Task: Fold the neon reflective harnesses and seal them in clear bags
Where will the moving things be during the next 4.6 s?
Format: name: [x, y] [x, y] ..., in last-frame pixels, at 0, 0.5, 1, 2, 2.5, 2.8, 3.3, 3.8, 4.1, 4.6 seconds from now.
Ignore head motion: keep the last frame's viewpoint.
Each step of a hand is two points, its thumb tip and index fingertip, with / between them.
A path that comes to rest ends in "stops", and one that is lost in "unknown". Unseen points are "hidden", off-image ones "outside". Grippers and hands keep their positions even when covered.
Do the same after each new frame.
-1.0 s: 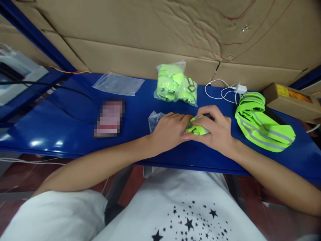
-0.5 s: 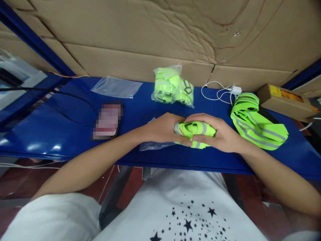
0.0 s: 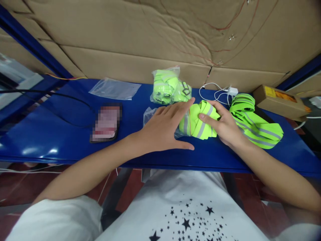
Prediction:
neon reflective harness with black buckle: [200, 120] [210, 108] [202, 115] [194, 124] [192, 121] [190, 123] [190, 124] [193, 140] [192, 146] [187, 133]
crumpled clear plastic bag: [153, 117] [145, 121] stops
left hand: [193, 145]/[194, 100] [183, 122]/[183, 87] [196, 134]/[194, 91] [191, 125]/[196, 113] [123, 119]/[111, 91] [118, 127]/[106, 102] [158, 129]/[160, 102] [177, 123]/[201, 111] [176, 153]/[206, 123] [185, 139]/[192, 116]
right hand: [198, 117]/[200, 106] [208, 110]/[218, 93] [206, 108]/[205, 101] [192, 139]/[197, 113] [192, 127]/[189, 112] [191, 129]/[187, 114] [191, 129]/[188, 115] [197, 149]/[193, 151] [193, 163]/[185, 160] [191, 150]/[187, 133]

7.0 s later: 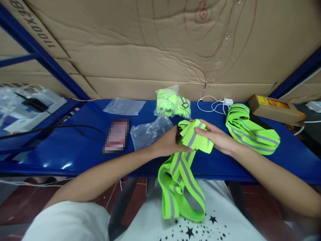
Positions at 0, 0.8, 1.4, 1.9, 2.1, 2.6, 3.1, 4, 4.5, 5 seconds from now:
neon reflective harness with black buckle: [186, 161] [186, 174] [188, 172] [183, 166] [182, 170] [187, 165] [184, 166] [183, 158] [184, 134] [188, 156]
left hand: [194, 151]/[191, 131] [187, 153]/[197, 146] [189, 148]/[196, 136] [187, 126]/[183, 127] [187, 130]/[185, 132] [181, 120]/[190, 145] [192, 143]/[191, 144] [186, 133]/[185, 128] [181, 128]/[176, 117] [180, 133]/[184, 122]
right hand: [193, 129]/[188, 123] [187, 138]/[179, 136] [191, 133]/[189, 138] [192, 138]/[193, 112] [186, 148]/[180, 129] [195, 124]/[194, 129] [192, 124]/[192, 130] [203, 117]/[188, 121] [190, 121]/[187, 120] [194, 120]/[188, 127]

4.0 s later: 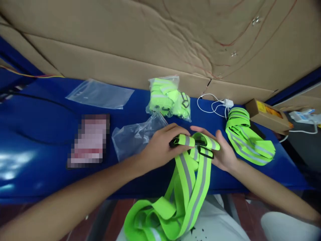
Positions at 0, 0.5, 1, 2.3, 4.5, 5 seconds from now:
neon reflective harness with black buckle: [187, 179] [187, 146] [192, 174] [184, 192] [203, 139] [183, 148]
left hand: [191, 146]/[190, 137] [185, 138]/[176, 120] [182, 144]/[190, 131] [190, 158]/[193, 146] [128, 102]/[139, 70] [161, 136]/[179, 117]
right hand: [215, 128]/[192, 128] [194, 127]/[188, 125] [201, 128]/[189, 133] [201, 148]/[193, 133] [286, 102]/[302, 80] [192, 141]/[183, 124]

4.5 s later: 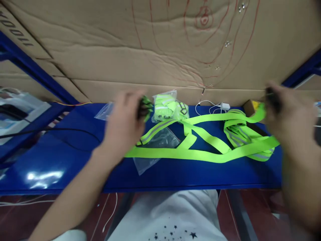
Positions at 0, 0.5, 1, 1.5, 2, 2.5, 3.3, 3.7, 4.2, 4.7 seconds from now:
neon reflective harness with black buckle: [196, 137] [184, 148] [185, 147] [185, 146] [181, 151] [174, 162] [179, 163] [179, 165] [184, 161] [185, 174]
left hand: [139, 115]/[144, 94] [164, 140]/[177, 122] [164, 140]/[179, 123] [182, 158]/[181, 117] [184, 160]/[182, 129] [178, 147]/[176, 149] unknown
right hand: [262, 100]/[269, 82] [191, 142]/[181, 128] [190, 143]/[179, 128] [197, 135]/[185, 120] [186, 140]/[184, 124] [191, 163]/[178, 156] [206, 158]/[191, 149] [219, 180]/[186, 149] [232, 137]/[220, 147] [249, 210]/[198, 176]

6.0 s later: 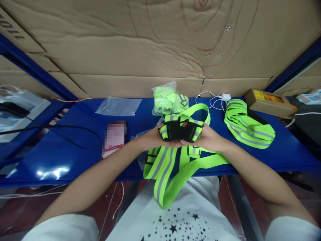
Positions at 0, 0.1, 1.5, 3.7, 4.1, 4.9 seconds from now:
neon reflective harness with black buckle: [180, 149] [180, 147] [178, 144] [194, 126] [197, 140] [196, 134]
left hand: [181, 146]/[182, 135] [182, 138]/[181, 136] [184, 141]/[183, 130] [174, 164]/[188, 148] [177, 144]/[190, 139] [177, 140]/[177, 127]
right hand: [181, 145]/[179, 135] [182, 146]/[180, 142] [178, 140]/[173, 127] [234, 100]/[227, 82] [228, 109]/[222, 101] [237, 105]/[237, 97]

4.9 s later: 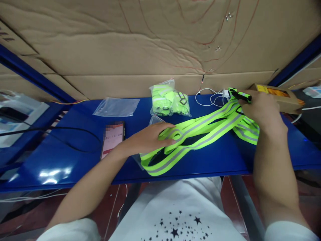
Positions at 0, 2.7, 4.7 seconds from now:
neon reflective harness with black buckle: [197, 134] [175, 151] hidden
left hand: [177, 140]/[176, 127] [184, 150]/[185, 143] [168, 129]/[177, 126]
right hand: [240, 102]/[239, 93] [185, 142]/[173, 129] unknown

